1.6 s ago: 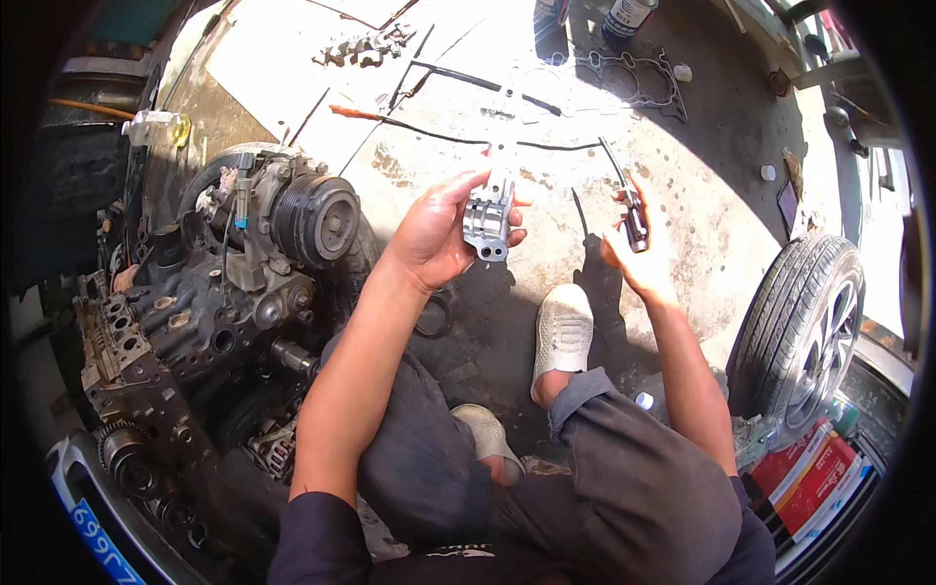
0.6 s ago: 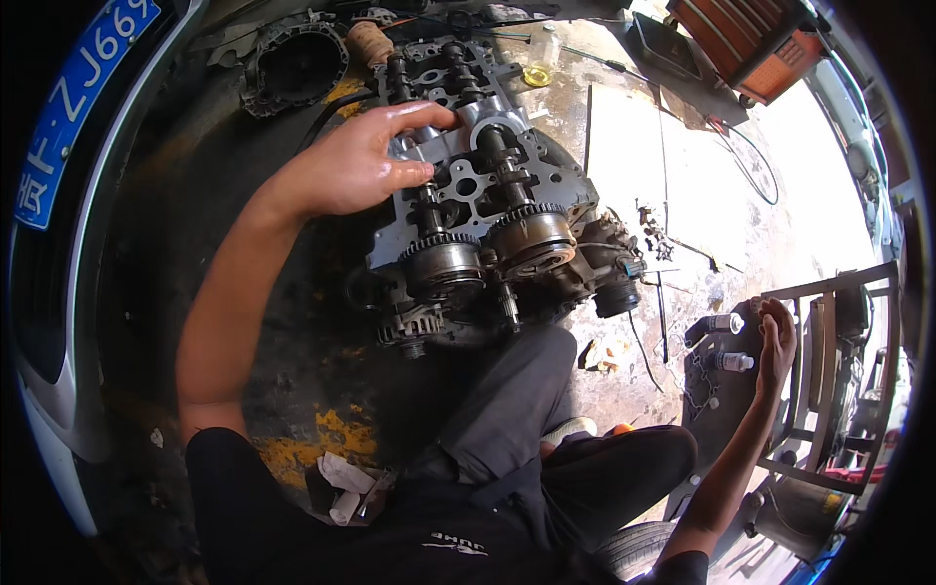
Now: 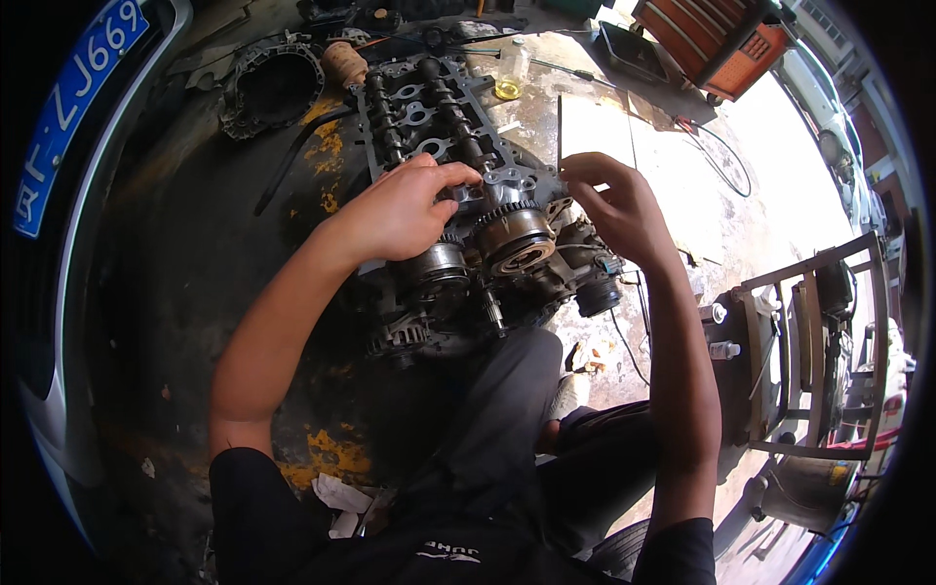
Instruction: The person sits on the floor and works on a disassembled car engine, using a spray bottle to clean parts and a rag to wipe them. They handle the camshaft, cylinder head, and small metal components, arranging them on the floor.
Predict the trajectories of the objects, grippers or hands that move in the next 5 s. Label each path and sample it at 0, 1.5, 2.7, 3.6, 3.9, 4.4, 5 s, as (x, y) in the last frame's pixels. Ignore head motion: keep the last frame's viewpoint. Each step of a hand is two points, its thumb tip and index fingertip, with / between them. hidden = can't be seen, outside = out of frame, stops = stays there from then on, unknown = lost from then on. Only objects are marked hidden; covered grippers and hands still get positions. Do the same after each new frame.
long silver camshaft bearing cap: (490, 186) (436, 208) (438, 215) (459, 246) (454, 231) (451, 216) (448, 219)
left hand: (447, 207)/(469, 176) (382, 238)/(385, 223) (359, 254)/(361, 223) (375, 270)/(375, 240) (379, 263)/(387, 236) (382, 250)/(389, 225) (388, 243)/(388, 231)
right hand: (569, 185)/(561, 171) (525, 199)/(519, 181) (506, 199)/(507, 177) (522, 214)/(516, 206) (524, 207)/(516, 203) (506, 195)/(511, 195) (509, 198)/(513, 194)

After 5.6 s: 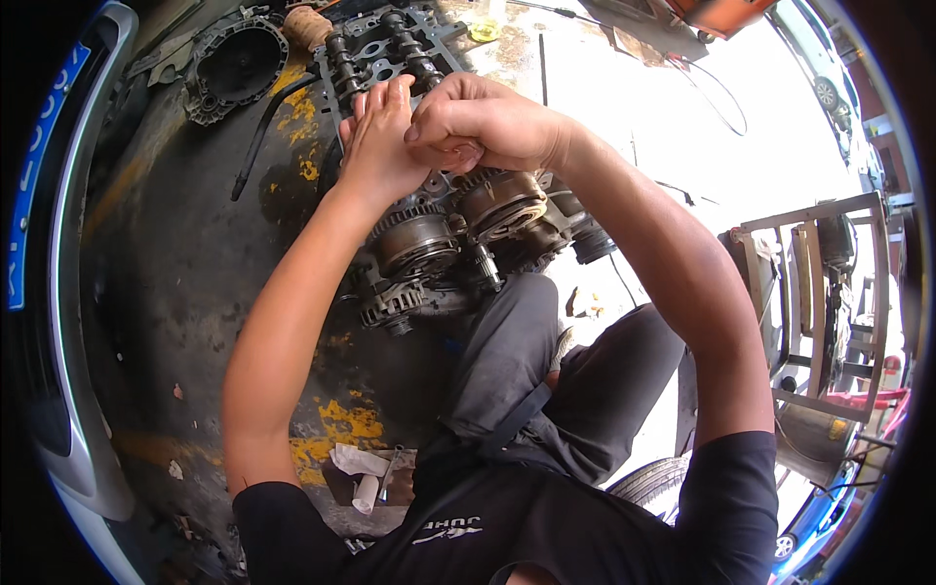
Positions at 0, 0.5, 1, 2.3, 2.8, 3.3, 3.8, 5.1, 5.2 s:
orange oil can with long spout: hidden hidden hidden hidden (622, 379) (622, 379) (627, 378) (648, 367) (650, 367)
left hand: (451, 133)/(408, 71) (466, 164)/(424, 93) (444, 127)/(401, 85) (350, 275)/(345, 254) (658, 282)/(666, 270) (615, 170)/(622, 164) (613, 184)/(622, 174) (608, 170)/(615, 167) (605, 173)/(614, 167)
right hand: (414, 115)/(476, 132) (407, 155)/(470, 156) (411, 144)/(474, 142) (727, 250)/(720, 272) (640, 319)/(632, 321) (592, 409)/(601, 410) (604, 381)/(630, 377) (624, 367)/(639, 367) (624, 366)/(639, 366)

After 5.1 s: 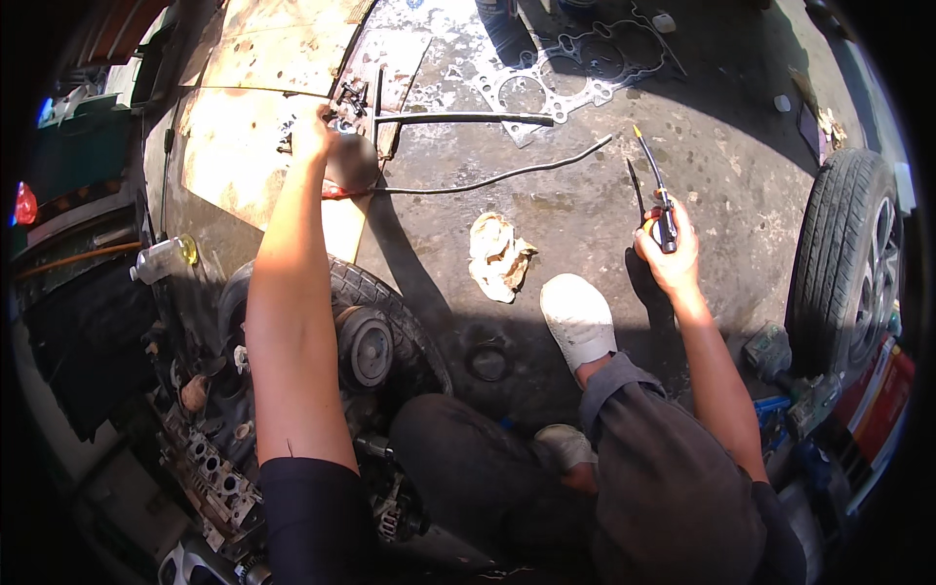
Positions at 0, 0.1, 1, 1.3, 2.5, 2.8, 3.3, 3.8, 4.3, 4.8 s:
orange oil can with long spout: (663, 228) (663, 228) (649, 230) (644, 248) stops
crumpled off-white rag: (499, 257) (499, 257) (499, 257) (499, 257) (536, 150) (506, 200) (489, 204) (531, 166) (502, 254) (546, 186)
left hand: (329, 130)/(330, 112) (334, 133)/(330, 113) (469, 159)/(534, 148) (409, 206)/(451, 185) (397, 223)/(462, 158) (438, 231)/(507, 171) (528, 235)/(502, 174) (547, 268)/(543, 214) (574, 275)/(573, 246) (578, 302)/(590, 263)
right hand: (642, 233)/(659, 199) (641, 233)/(657, 200) (636, 241)/(677, 199) (552, 295)/(550, 248) (544, 144)/(508, 128) (513, 197)/(496, 173) (514, 223)/(495, 188) (536, 173)/(513, 165) (500, 247)/(510, 245) (572, 144)/(547, 154)

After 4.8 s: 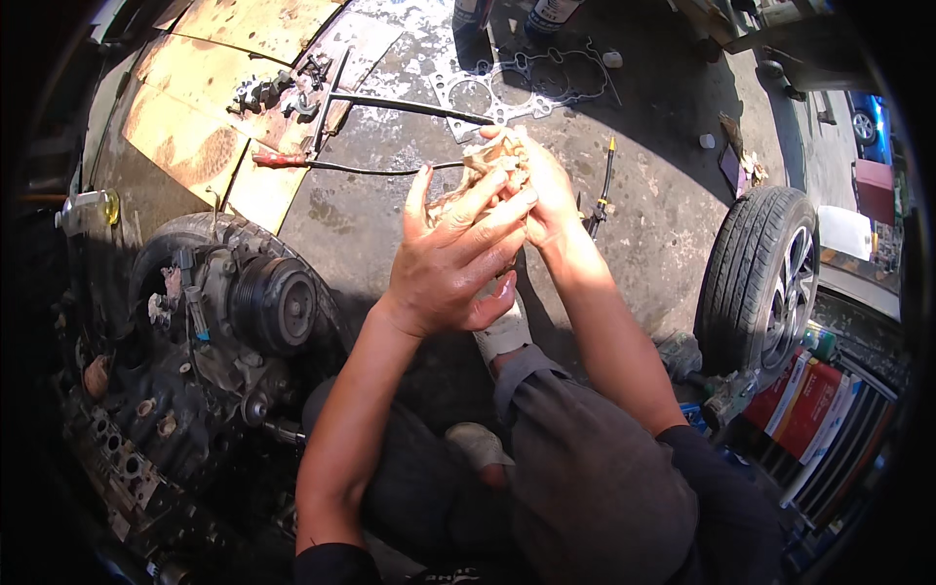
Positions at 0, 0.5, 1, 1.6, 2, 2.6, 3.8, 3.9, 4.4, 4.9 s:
crumpled off-white rag: (494, 164) (439, 223) (420, 220) (418, 223) (415, 216) (408, 197) (450, 171) (514, 142) (419, 169) (423, 192)
left hand: (512, 270)/(527, 233) (469, 228)/(457, 173) (369, 165)/(417, 127) (361, 181)/(419, 140) (379, 188)/(433, 153) (410, 178)/(414, 145) (499, 193)/(497, 143) (531, 228)/(527, 174) (447, 192)/(442, 169) (440, 233)/(419, 201)
right hand: (521, 135)/(497, 141) (437, 189)/(429, 193) (419, 183)/(417, 158) (399, 210)/(386, 158) (419, 201)/(412, 172) (416, 194)/(405, 160) (519, 150)/(477, 148) (562, 129)/(518, 126) (436, 178)/(433, 149) (354, 72)/(346, 63)

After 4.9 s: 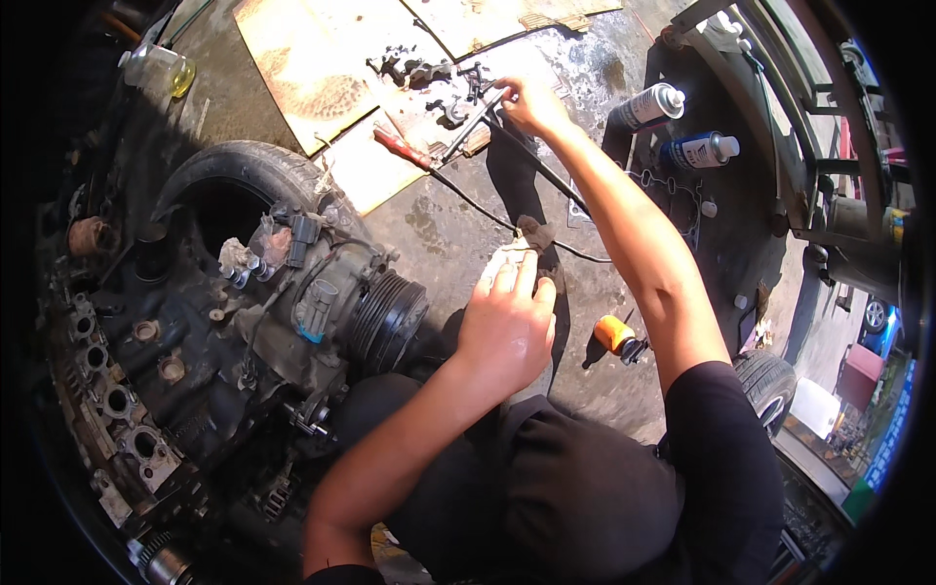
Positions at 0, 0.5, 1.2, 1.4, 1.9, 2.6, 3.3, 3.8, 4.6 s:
small metal bearing cap: hidden hidden (474, 49) (457, 52) (449, 96) hidden hidden hidden hidden
left hand: (548, 318)/(541, 282) (549, 316)/(545, 288) (550, 319)/(551, 293) (553, 325)/(553, 295) (548, 318)/(548, 283) (552, 314)/(551, 289) (553, 313)/(556, 293) (544, 319)/(547, 291) (550, 328)/(553, 311)
right hand: (504, 104)/(499, 89) (450, 66)/(455, 46) (458, 48)/(477, 44) (442, 55)/(458, 43) (432, 102)/(450, 86) (400, 75)/(409, 37) (422, 57)/(426, 35) (401, 39)/(401, 19) (439, 48)/(427, 31)

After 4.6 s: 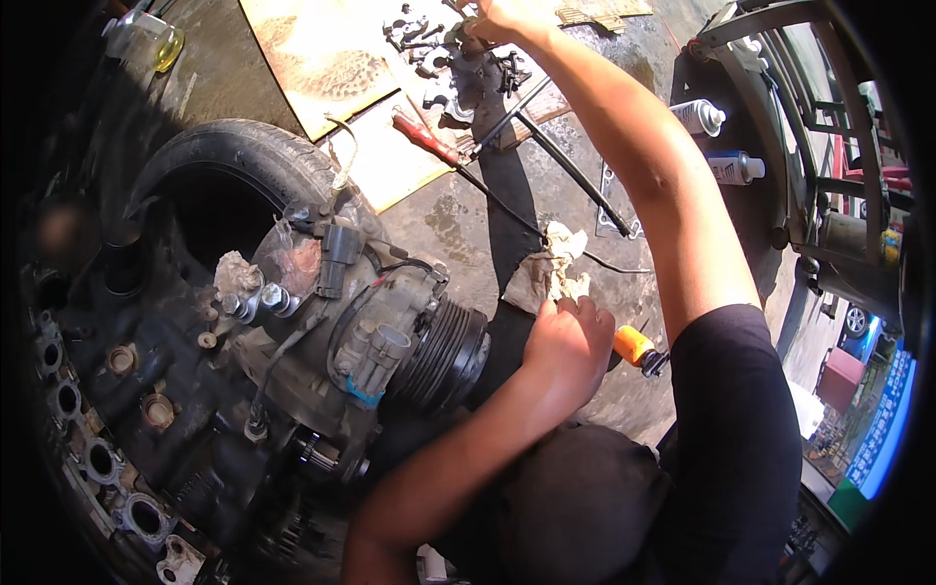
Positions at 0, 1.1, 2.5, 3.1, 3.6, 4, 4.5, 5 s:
bunch of dark bolts: (509, 73) (509, 73) (515, 74) (510, 55) (501, 59) (513, 81) (503, 78) (484, 78)
left hand: (591, 346)/(593, 327) (603, 346)/(606, 311) (598, 347)/(602, 314) stops
right hand: (470, 29)/(458, 9) (478, 122)/(485, 101) (527, 85)/(527, 74) (511, 57)/(514, 46) (500, 59)/(499, 47) (512, 60)/(505, 65) (509, 81)/(508, 69) (485, 90)/(484, 59)

